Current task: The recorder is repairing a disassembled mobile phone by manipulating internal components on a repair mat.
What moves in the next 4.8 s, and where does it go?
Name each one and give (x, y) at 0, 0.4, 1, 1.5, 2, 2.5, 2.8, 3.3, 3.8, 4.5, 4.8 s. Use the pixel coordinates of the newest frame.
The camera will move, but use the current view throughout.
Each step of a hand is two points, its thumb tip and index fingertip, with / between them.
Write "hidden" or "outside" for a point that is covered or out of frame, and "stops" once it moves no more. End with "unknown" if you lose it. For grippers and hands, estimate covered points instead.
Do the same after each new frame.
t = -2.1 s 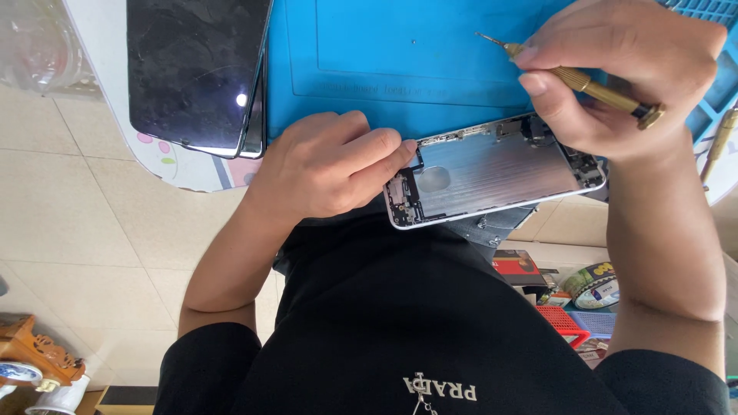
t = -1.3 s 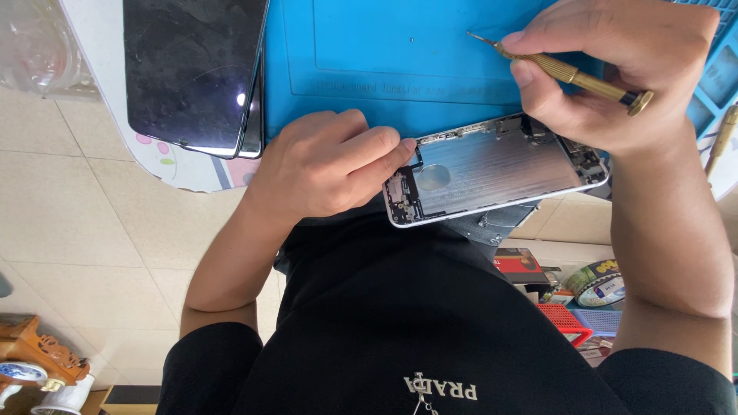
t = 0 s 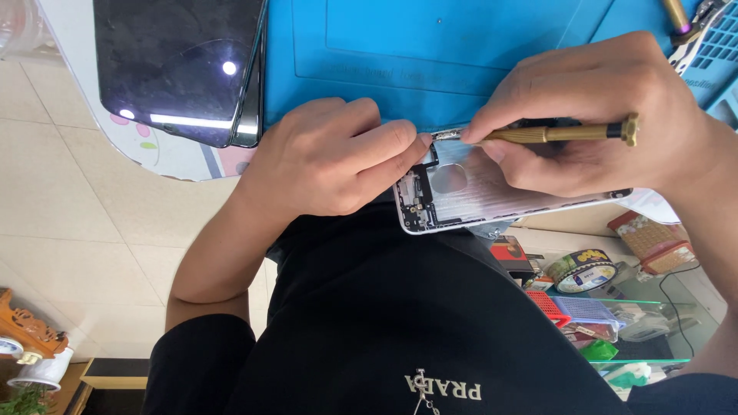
gold precision screwdriver: (545, 135) (546, 137) (578, 205) (529, 203) (520, 198) (516, 194) (516, 193) stops
open silver phone housing: (502, 183) (500, 183) (495, 165) (499, 160) (509, 158) stops
left hand: (425, 146)/(395, 147) (425, 145)/(395, 148) (413, 143)/(395, 146) (423, 134)/(399, 137) (431, 136)/(402, 139) (429, 133)/(411, 132) stops
right hand: (498, 144)/(481, 133) (494, 143)/(482, 134) (508, 194)/(518, 165) (506, 186)/(506, 165) (500, 181)/(496, 162) (497, 179)/(490, 155) (496, 177)/(490, 153) (495, 171)/(490, 150) (496, 169)/(492, 153) stops

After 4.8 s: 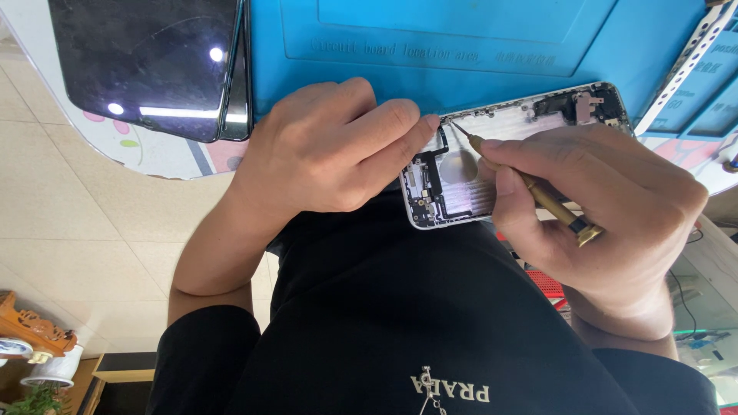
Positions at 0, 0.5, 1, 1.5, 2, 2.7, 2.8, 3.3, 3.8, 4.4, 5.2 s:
gold precision screwdriver: (528, 184) (530, 184) (536, 191) (704, 73) (622, 14) (655, 9) (677, 12) outside outside outside outside
open silver phone housing: (515, 153) (516, 153) (514, 156) (523, 169) (523, 175) (526, 175) (526, 175) (528, 177) (532, 177) stops
left hand: (429, 126)/(411, 123) (428, 125)/(412, 123) (426, 129)/(411, 127) (417, 137)/(425, 128) (411, 142)/(423, 135) (410, 143)/(425, 136) (408, 144)/(427, 136) (417, 143)/(429, 136) (419, 140)/(433, 133) stops
right hand: (504, 157)/(499, 143) (503, 158)/(503, 147) (508, 165)/(507, 147) (679, 65)/(648, 34) (613, 28)/outside (625, 20)/outside (634, 13)/outside (638, 9)/outside outside outside outside

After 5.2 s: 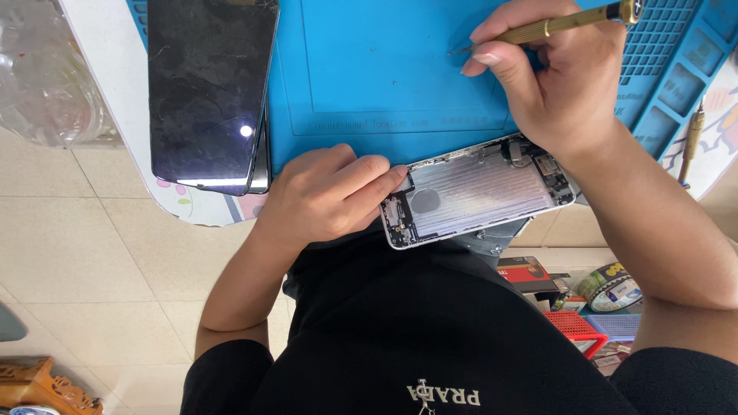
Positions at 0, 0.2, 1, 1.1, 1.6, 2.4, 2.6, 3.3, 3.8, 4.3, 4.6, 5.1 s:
gold precision screwdriver: (547, 28) (546, 29) (579, 175) (533, 203) (477, 206) (469, 208) (469, 207) (467, 206) (470, 208) (533, 198) (536, 189) (516, 117)
open silver phone housing: (477, 190) (477, 191) (466, 189) stops
left hand: (394, 175)/(399, 169) (391, 176)/(400, 169) (392, 176)/(396, 170) (391, 172)/(394, 166) (391, 165)/(385, 165) (391, 163)/(385, 165) (391, 164)/(385, 167) (393, 166)/(388, 167) (393, 166)/(388, 166) (394, 163)/(386, 166) (395, 165)/(387, 167) (397, 165)/(373, 171)
right hand: (489, 52)/(496, 37) (488, 53)/(495, 38) (534, 160)/(516, 141) (507, 194)/(489, 170) (451, 196)/(450, 176) (445, 200)/(446, 182) (445, 197)/(445, 182) (443, 196)/(443, 179) (446, 198)/(447, 180) (518, 191)/(510, 182) (518, 170)/(498, 165) (471, 144)/(464, 133)

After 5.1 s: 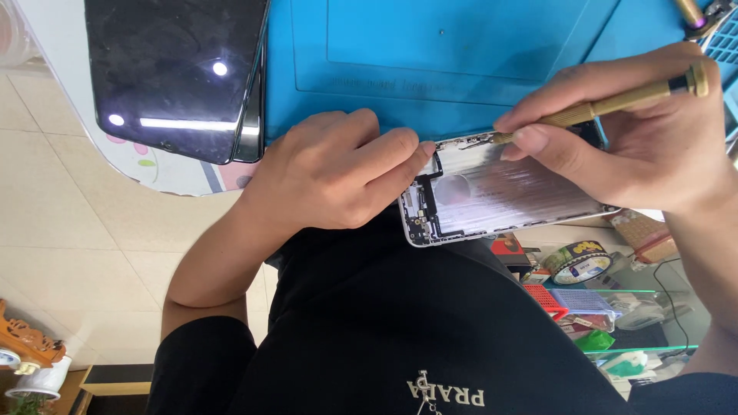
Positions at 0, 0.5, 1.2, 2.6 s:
gold precision screwdriver: (590, 111) (541, 114) (541, 112) (546, 116)
right hand: (521, 136)/(515, 120) (473, 144)/(482, 123) (469, 143)/(483, 119) (472, 153)/(483, 126)

